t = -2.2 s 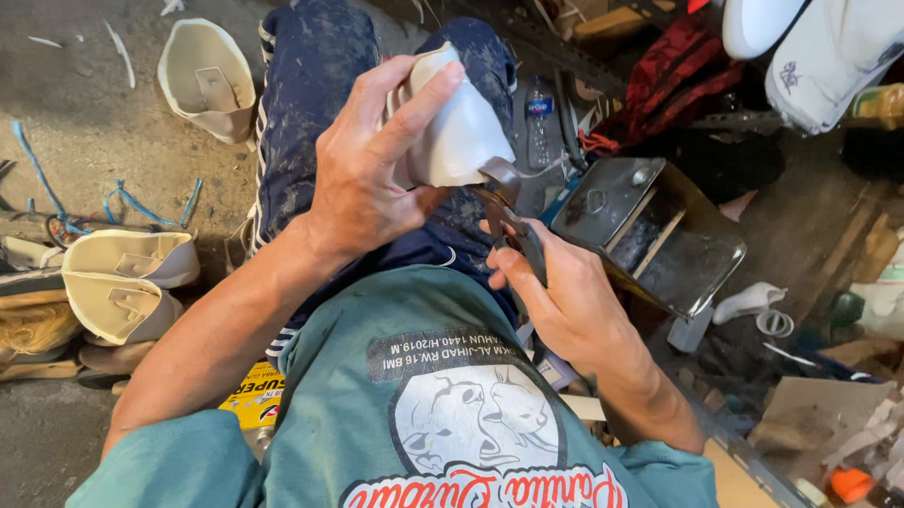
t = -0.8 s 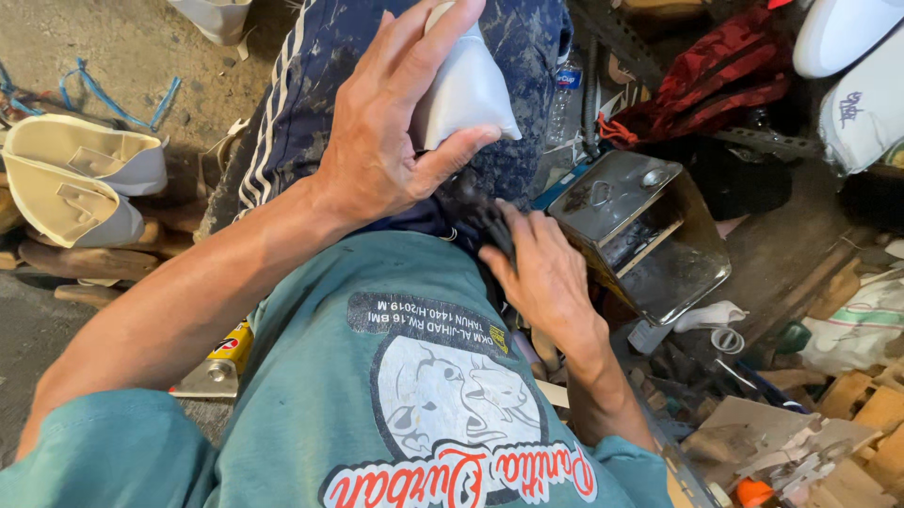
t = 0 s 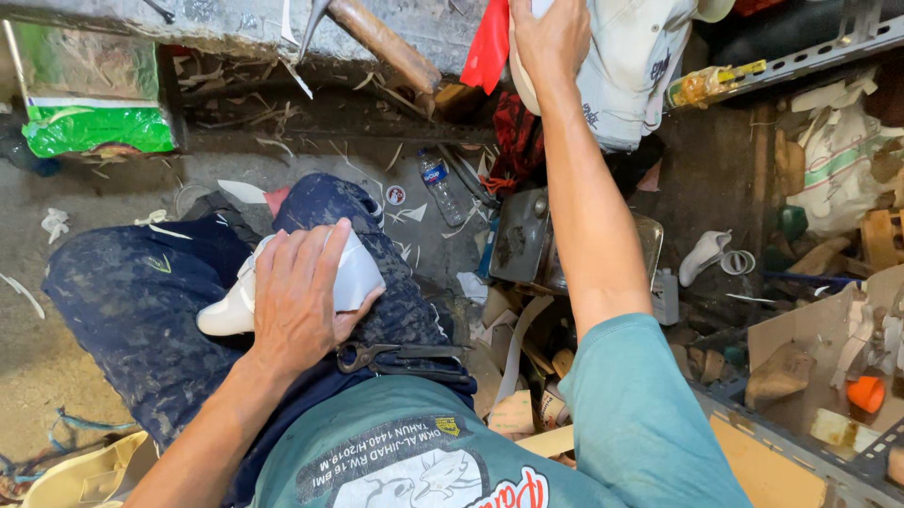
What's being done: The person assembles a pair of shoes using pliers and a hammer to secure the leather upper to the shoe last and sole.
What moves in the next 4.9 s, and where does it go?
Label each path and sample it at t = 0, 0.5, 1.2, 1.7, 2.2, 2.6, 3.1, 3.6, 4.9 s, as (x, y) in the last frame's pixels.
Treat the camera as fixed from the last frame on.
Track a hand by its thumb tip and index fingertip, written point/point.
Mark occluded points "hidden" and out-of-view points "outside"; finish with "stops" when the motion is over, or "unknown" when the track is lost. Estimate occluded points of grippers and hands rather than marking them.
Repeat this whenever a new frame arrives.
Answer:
white strap shoe with unfinished edges: (290, 286) (294, 285) (296, 281) (301, 277) (308, 280) (309, 282) (307, 280) (326, 280) (273, 282)
white strap shoe on last: (528, 56) (499, 47) (481, 131) outside outside stops
white strap shoe on last: hidden hidden hidden outside outside outside outside (730, 161) (499, 307)
left hand: (382, 297)/(348, 234) (386, 299)/(350, 238) (383, 293)/(351, 228) (383, 291)/(342, 222) (378, 296)/(337, 226) (377, 293)/(335, 223) (372, 293)/(329, 222) (378, 301)/(338, 229) (384, 295)/(363, 224)
right hand: outside (490, 105)/(551, 72) (470, 182)/(531, 139) outside outside outside outside (710, 249)/(730, 240) (543, 327)/(468, 303)

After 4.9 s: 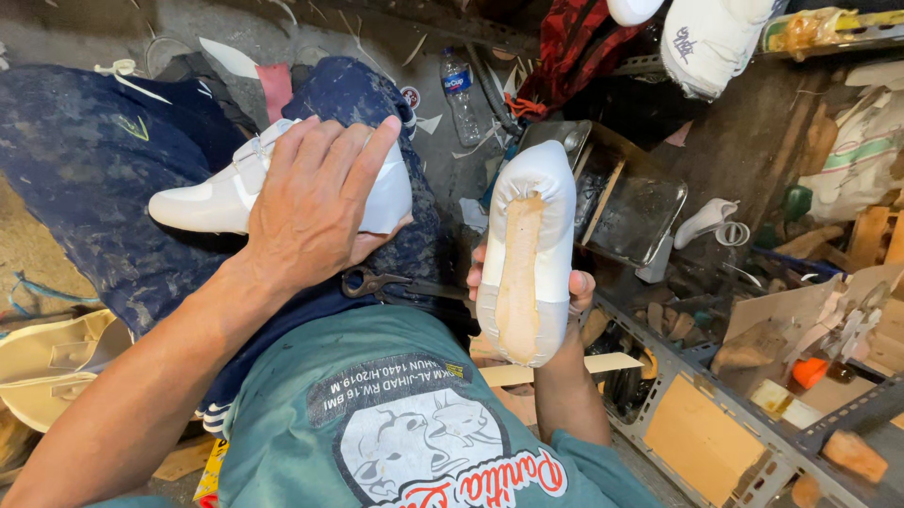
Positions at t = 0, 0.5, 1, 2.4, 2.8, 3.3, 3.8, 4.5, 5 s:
white strap shoe with unfinished edges: (275, 186) (269, 180) (261, 179) (242, 167) (255, 177) (242, 171) (232, 157) (252, 174) (289, 225)
white strap shoe on last: (527, 254) (500, 252) (502, 253) (518, 197) (507, 230) (534, 188) (536, 164) (528, 176) outside
left hand: (403, 221)/(394, 132) (409, 223)/(394, 122) (398, 239)/(393, 115) (376, 173)/(378, 153) (396, 230)/(383, 138) (371, 172)/(378, 168) (369, 179)/(373, 178) (384, 206)/(373, 175) (282, 148)/(277, 113)
right hand: (575, 287)/(493, 245) (522, 295)/(518, 230) (522, 299)/(522, 224) (559, 238)/(526, 170) (537, 270)/(526, 207) (573, 226)/(532, 155) (574, 196)/(517, 141) (566, 216)/(518, 148) outside

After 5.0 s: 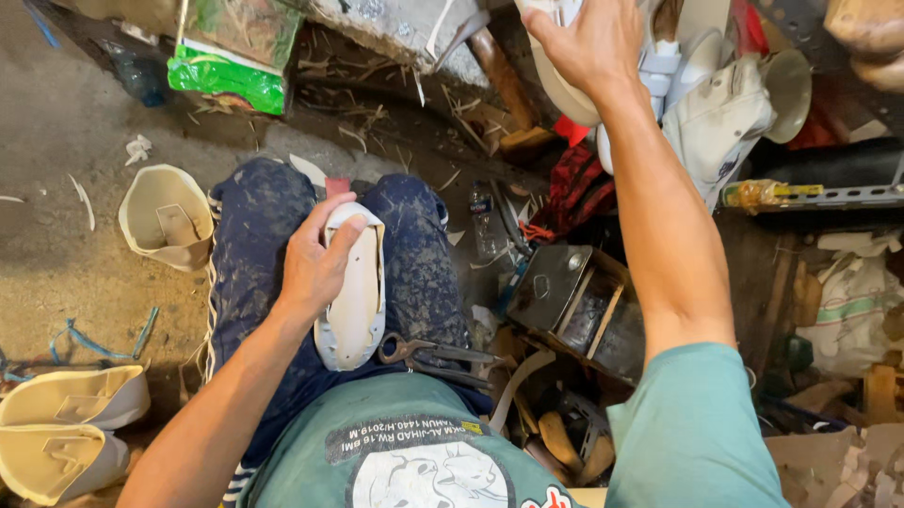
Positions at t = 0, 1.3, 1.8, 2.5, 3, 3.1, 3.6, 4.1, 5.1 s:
white strap shoe with unfinished edges: (352, 286) (347, 287) (348, 287) (355, 251) outside outside (333, 22) hidden hidden
white strap shoe on last: (558, 56) hidden hidden (561, 35) outside outside (506, 205) (257, 318) (242, 316)
metal lasting pliers: (431, 357) (431, 357) (431, 357) (431, 357) (431, 357) (431, 357) (431, 357) (431, 353) (347, 333)
wooden-handled cobbler's hammer: (494, 68) (443, 267) (491, 281) (501, 132) (492, 80) (492, 80) (492, 80) (492, 80) hidden
left hand: (364, 229)/(362, 208) (348, 232)/(362, 205) (371, 263)/(361, 207) (390, 226)/(367, 152) outside outside (467, 212)/(433, 86) (305, 307)/(239, 237) (238, 348)/(265, 292)
right hand: (535, 23)/(574, 5) (418, 277)/(423, 259) (446, 293)/(451, 280) (481, 149)/(492, 129) (533, 23)/outside (534, 31)/outside (548, 251)/(491, 204) (449, 368)/(456, 353) (363, 372)/(355, 341)

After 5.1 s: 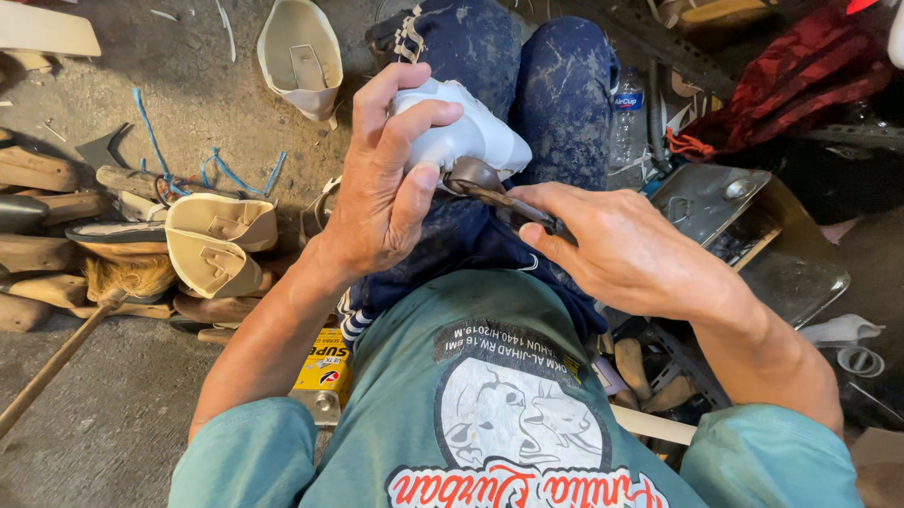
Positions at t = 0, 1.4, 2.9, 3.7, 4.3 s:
white strap shoe on last: (455, 130) (464, 152) (523, 115) (508, 104) (500, 99)
metal lasting pliers: (501, 198) (478, 230) (525, 231) stops
wooden-handled cobbler's hammer: hidden hidden hidden (603, 174) (588, 159)
left hand: (425, 176)/(454, 119) (447, 192)/(455, 147) (472, 110)/(461, 72) (489, 120)/(479, 77) (484, 122)/(475, 74)
right hand: (526, 241)/(514, 207) (496, 252)/(496, 232) unknown

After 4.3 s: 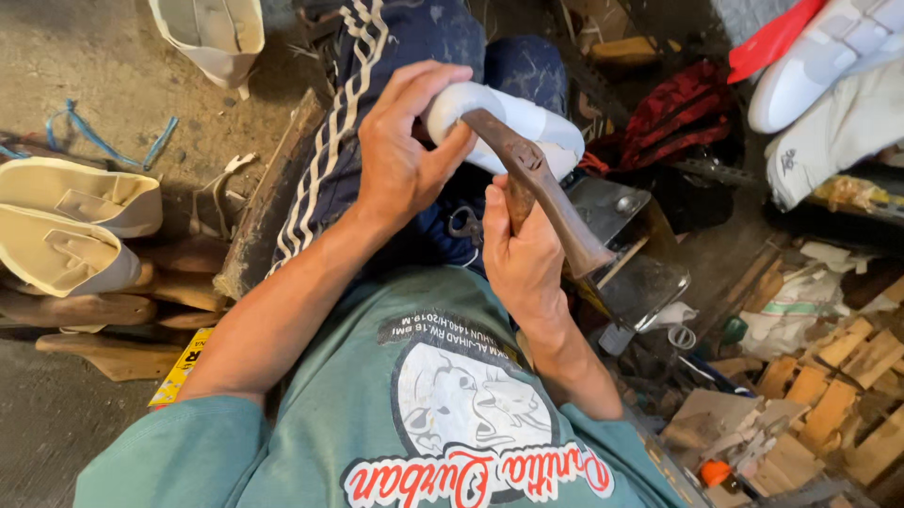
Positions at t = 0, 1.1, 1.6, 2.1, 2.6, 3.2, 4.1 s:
white strap shoe on last: (506, 130) (504, 145) (492, 129) (492, 134) (494, 143) (470, 142) (509, 147)
wooden-handled cobbler's hammer: (530, 181) (600, 176) (694, 192) (521, 160) (677, 240) (606, 177) (631, 141)
left hand: (469, 143)/(465, 96) (436, 93)/(484, 76) (402, 65)/(470, 90) (399, 67)/(465, 88) (402, 81)/(467, 99) (398, 22)/(467, 83) (554, 165)/(554, 111)
right hand: (493, 215)/(506, 195) (590, 204)/(578, 180) (631, 235)/(584, 227) (501, 170)/(512, 147) (561, 198)/(542, 199) (572, 183)/(566, 181) (609, 168)/(604, 154)

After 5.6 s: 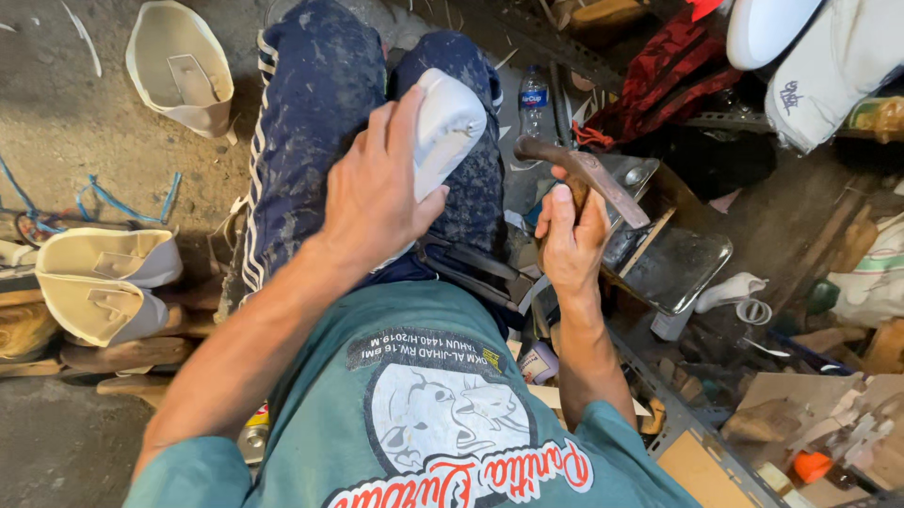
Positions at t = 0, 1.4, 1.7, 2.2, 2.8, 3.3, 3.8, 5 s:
white strap shoe on last: (438, 141) (416, 209) (422, 231) (392, 152) (398, 149) (300, 189) (378, 255) hidden
wooden-handled cobbler's hammer: (579, 176) (649, 182) (605, 206) (553, 207) (628, 130) outside outside outside
left hand: (444, 202)/(420, 99) (462, 265)/(438, 165) (444, 264)/(453, 198) (428, 183)/(420, 122) (414, 177)/(405, 107) (229, 196)/(300, 162) (354, 278)/(378, 223) (351, 152)/(328, 96)
right hand: (570, 196)/(560, 183) (623, 201)/(611, 194) (583, 208)/(573, 193) (589, 247)/(553, 240) (589, 131)/(582, 143) outside (493, 240)/(462, 151) unknown

